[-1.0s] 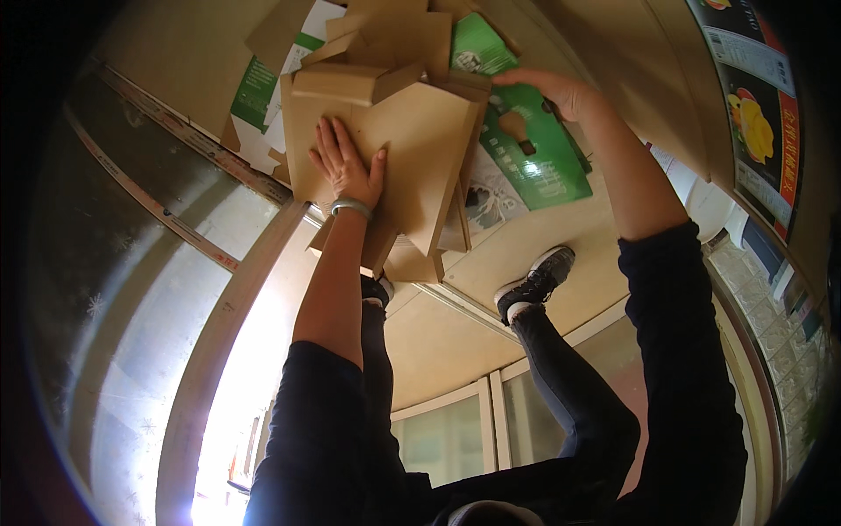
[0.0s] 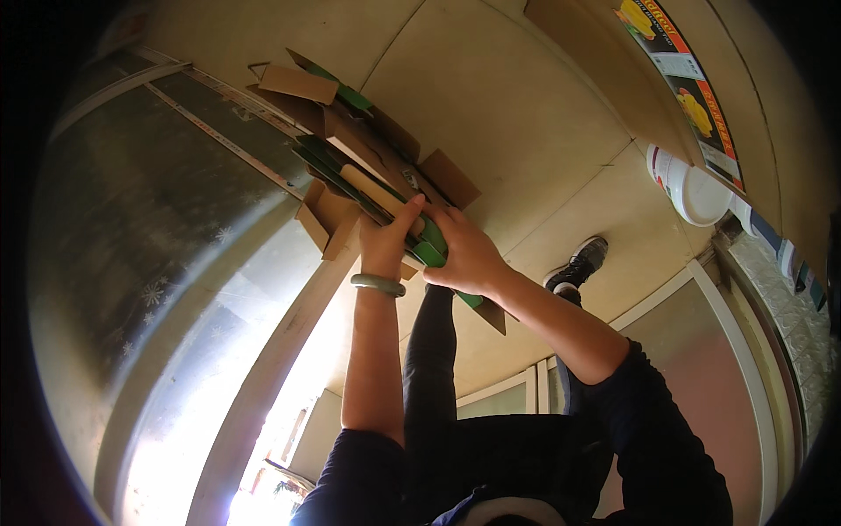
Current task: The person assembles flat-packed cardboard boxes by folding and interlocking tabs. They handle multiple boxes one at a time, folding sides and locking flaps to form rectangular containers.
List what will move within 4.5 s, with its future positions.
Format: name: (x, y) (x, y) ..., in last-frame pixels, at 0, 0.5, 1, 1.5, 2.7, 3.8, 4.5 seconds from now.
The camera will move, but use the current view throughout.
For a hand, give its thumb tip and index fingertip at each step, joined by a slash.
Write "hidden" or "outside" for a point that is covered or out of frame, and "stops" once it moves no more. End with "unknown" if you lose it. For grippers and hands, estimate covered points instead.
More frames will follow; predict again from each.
stack of flattened cardboard boxes: (374, 178) (381, 166) (383, 175) (381, 187) (385, 178) (380, 190) (435, 501)
flattened green and white milk carton: (374, 121) (390, 108) (384, 103) (448, 102) (448, 102) (419, 103) (571, 500)
white-framed frosted glass door: (683, 381) (683, 381) (679, 459) (661, 449) (564, 459) (546, 391) (546, 391)
left hand: (416, 193)/(404, 193) (417, 181)/(386, 204) (395, 175)/(378, 193) (388, 168)/(368, 182) (390, 163)/(362, 177) (410, 201)/(400, 214) outside/(471, 515)
right hand: (432, 266)/(427, 202) (418, 257)/(422, 190) (734, 382)/(758, 371) (727, 402)/(743, 396) (593, 464)/(608, 464) (475, 139)/(477, 123) outside

